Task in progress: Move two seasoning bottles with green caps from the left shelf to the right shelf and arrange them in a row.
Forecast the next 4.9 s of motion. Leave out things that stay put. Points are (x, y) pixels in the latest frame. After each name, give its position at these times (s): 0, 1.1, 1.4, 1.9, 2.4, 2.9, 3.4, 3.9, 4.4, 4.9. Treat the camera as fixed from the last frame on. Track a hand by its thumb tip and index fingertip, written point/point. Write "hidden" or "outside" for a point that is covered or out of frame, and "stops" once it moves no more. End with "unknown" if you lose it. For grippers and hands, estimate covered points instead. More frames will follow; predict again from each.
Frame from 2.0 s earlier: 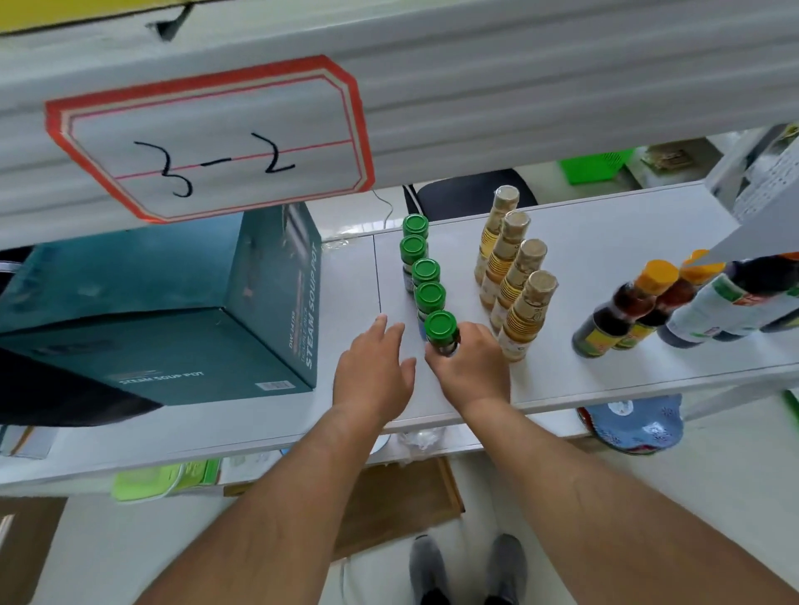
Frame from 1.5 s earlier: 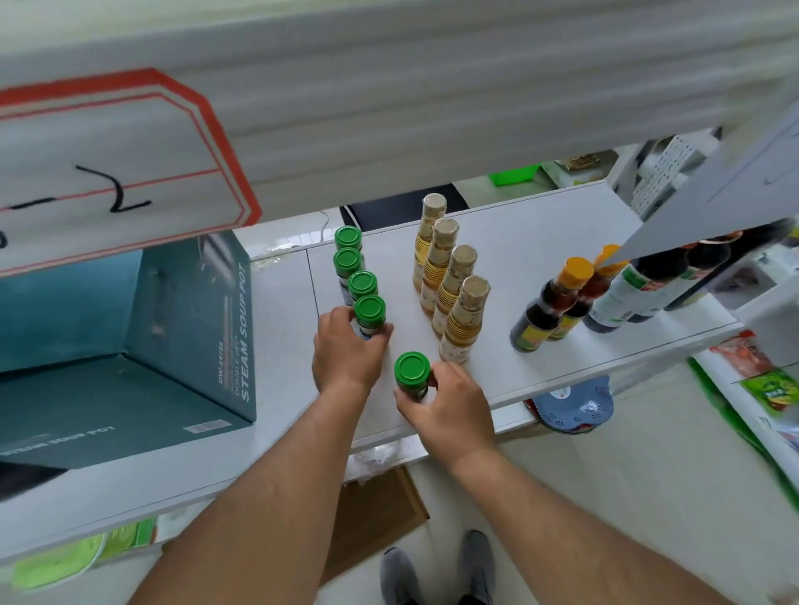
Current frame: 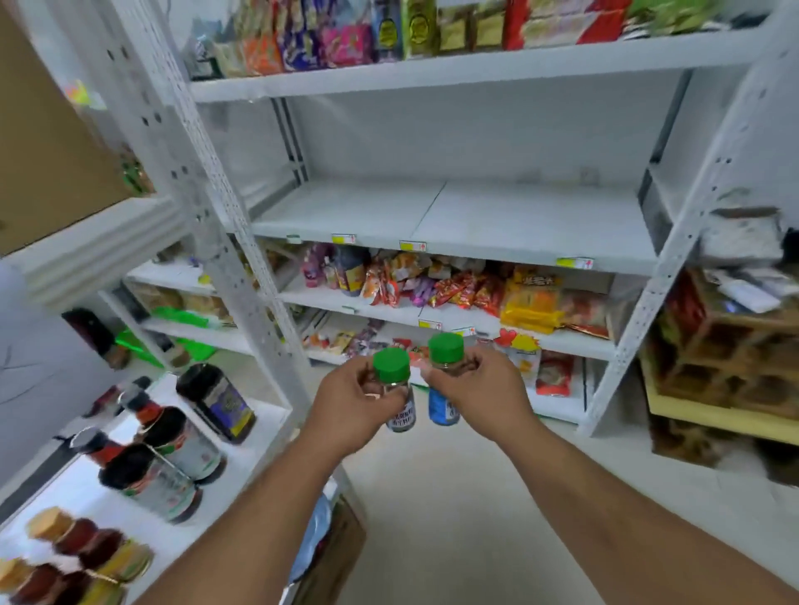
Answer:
green-capped seasoning bottle: (444, 380) (477, 234) (485, 222) (474, 213) (471, 209) (470, 212) (470, 217) (470, 215) (479, 208) (482, 195)
green-capped seasoning bottle: (396, 389) (443, 236) (448, 225) (445, 215) stops
left hand: (405, 392)/(395, 371) (448, 238)/(443, 230) (453, 225)/(447, 222) (448, 217)/(445, 212) (447, 218)/(444, 212) (443, 216)/(441, 210) (444, 222)/(449, 228) (462, 221)/(469, 218) (472, 213)/(476, 214) (477, 200)/(479, 198)
right hand: (422, 368)/(442, 366) (465, 225)/(485, 231) (474, 216)/(492, 220) (464, 209)/(481, 212) (461, 209)/(477, 210) (458, 213)/(475, 214) (478, 228)/(483, 224) (478, 221)/(477, 221) (484, 215)/(483, 214) (488, 202)/(487, 202)

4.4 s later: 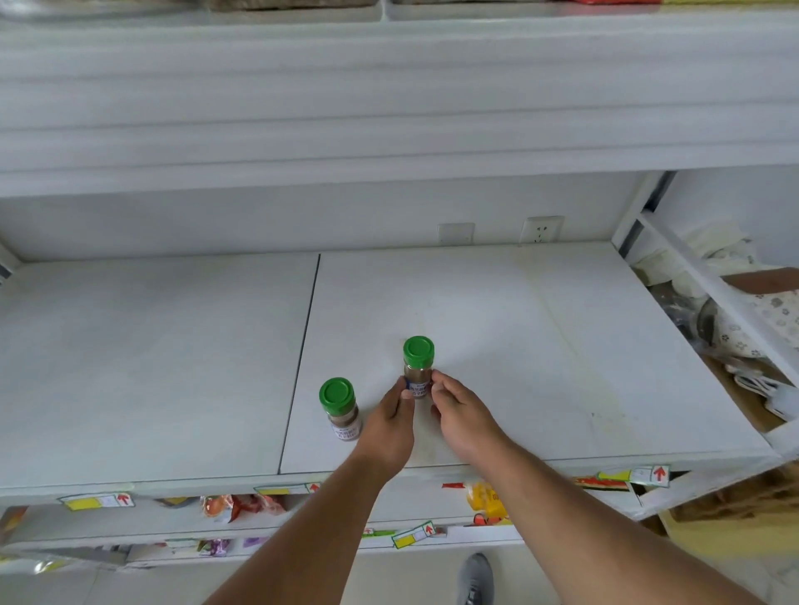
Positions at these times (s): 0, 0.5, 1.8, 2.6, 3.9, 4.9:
green-capped seasoning bottle: (418, 367) (412, 321) (406, 300) stops
green-capped seasoning bottle: (341, 409) (341, 409) (341, 409) (393, 405) (413, 352) (409, 328)
left hand: (409, 391)/(412, 375) (406, 342)/(404, 324) (341, 457)/(356, 449) (374, 447)/(397, 408) (396, 398)/(399, 359) (397, 373)/(395, 333)
right hand: (434, 385)/(424, 371) (427, 338)/(420, 325) (383, 439)/(376, 438) (415, 430)/(390, 407) (432, 385)/(404, 357) (428, 355)/(402, 333)

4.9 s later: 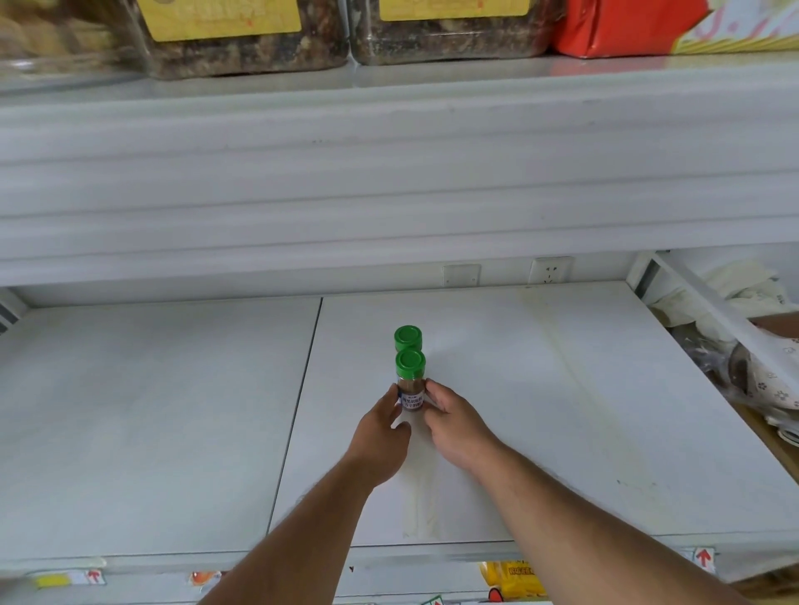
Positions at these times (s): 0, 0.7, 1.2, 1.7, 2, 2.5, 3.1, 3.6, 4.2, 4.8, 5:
left hand: (399, 429)/(396, 383) (402, 426)/(379, 390) (317, 531)/(282, 486) outside unknown
right hand: (431, 411)/(403, 386) (437, 422)/(434, 388) (342, 535)/(347, 468) outside unknown

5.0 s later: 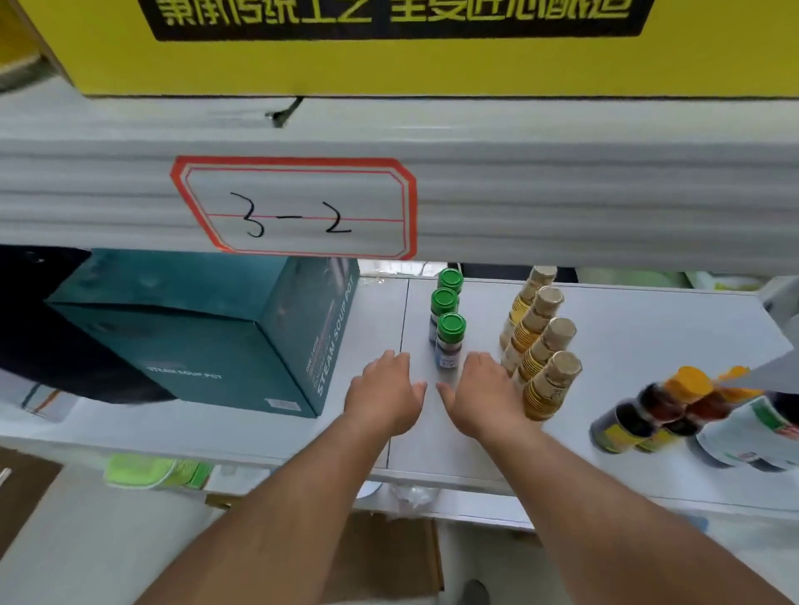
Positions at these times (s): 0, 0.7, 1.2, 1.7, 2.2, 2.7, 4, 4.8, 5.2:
green-capped seasoning bottle: (449, 341) (457, 345) (446, 370) (519, 510) outside hidden hidden hidden outside
green-capped seasoning bottle: (442, 309) (442, 309) (436, 317) (457, 443) outside hidden hidden outside outside
left hand: (423, 379)/(405, 360) (443, 328)/(420, 299) (449, 328)/(434, 330) (472, 454)/(469, 427) outside unknown
right hand: (438, 377)/(470, 357) (441, 345)/(457, 347) (427, 370)/(447, 367) (498, 488)/(528, 499) outside unknown

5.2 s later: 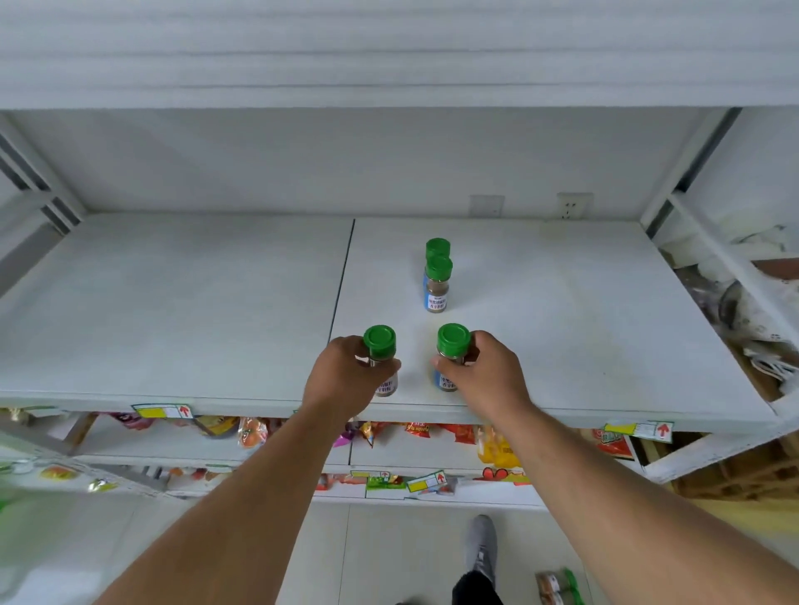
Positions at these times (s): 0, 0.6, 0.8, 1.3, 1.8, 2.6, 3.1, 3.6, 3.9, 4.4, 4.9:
green-capped seasoning bottle: (451, 357) (440, 346) (441, 345) (439, 349) (440, 345) (438, 306) (438, 303) stops
green-capped seasoning bottle: (382, 359) (368, 346) (366, 344) (367, 347) (367, 347) (367, 347) (367, 347) (367, 347) (367, 347) (381, 350) (436, 354)
left hand: (396, 357)/(375, 351) (382, 346)/(366, 341) (386, 357)/(365, 338) (400, 381)/(415, 385) (423, 362)/(433, 350) (427, 320)/(433, 308) (425, 317)/(429, 305) (405, 381)/(403, 367) (339, 367)/(344, 360) (363, 390)/(382, 356) (412, 395)/(438, 361)
right hand: (434, 356)/(454, 351) (424, 352)/(445, 345) (422, 359)/(445, 341) (476, 368)/(475, 354) (458, 359)/(444, 348) (456, 317)/(445, 308) (455, 315)/(440, 308) (423, 371)/(417, 365) (400, 370)/(397, 348) (398, 376)/(387, 349) (452, 378)/(434, 351)

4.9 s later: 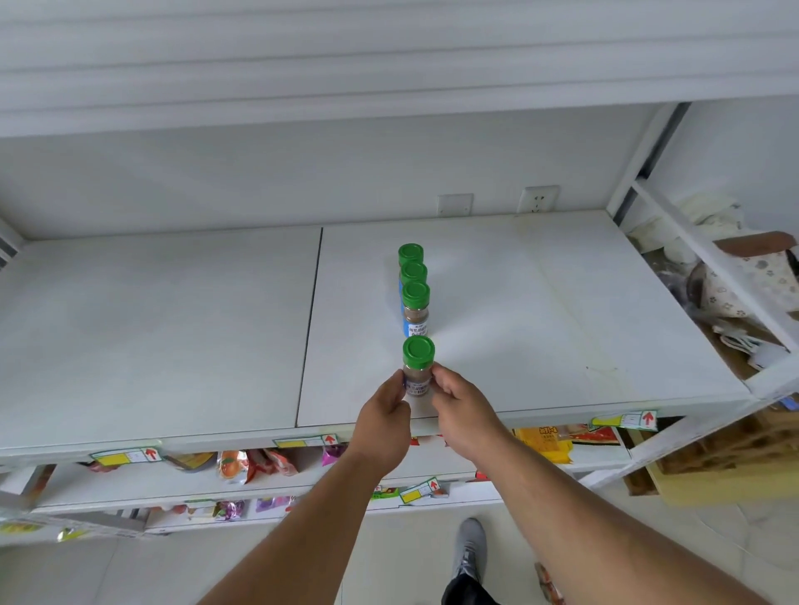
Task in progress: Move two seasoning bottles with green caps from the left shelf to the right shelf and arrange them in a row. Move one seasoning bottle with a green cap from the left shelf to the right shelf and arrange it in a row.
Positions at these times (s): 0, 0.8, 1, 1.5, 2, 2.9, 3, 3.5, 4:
green-capped seasoning bottle: (418, 365) (421, 356) (420, 347) (417, 333) (417, 334) (417, 334) (417, 334) hidden hidden
left hand: (397, 412)/(421, 373) (401, 395)/(414, 366) (401, 380)/(417, 356) (403, 364)/(410, 342) (403, 365)/(395, 340) outside outside unknown
right hand: (437, 389)/(416, 363) (442, 379)/(421, 359) (438, 368)/(420, 347) (433, 358)/(421, 332) (438, 361)/(426, 338) outside outside unknown

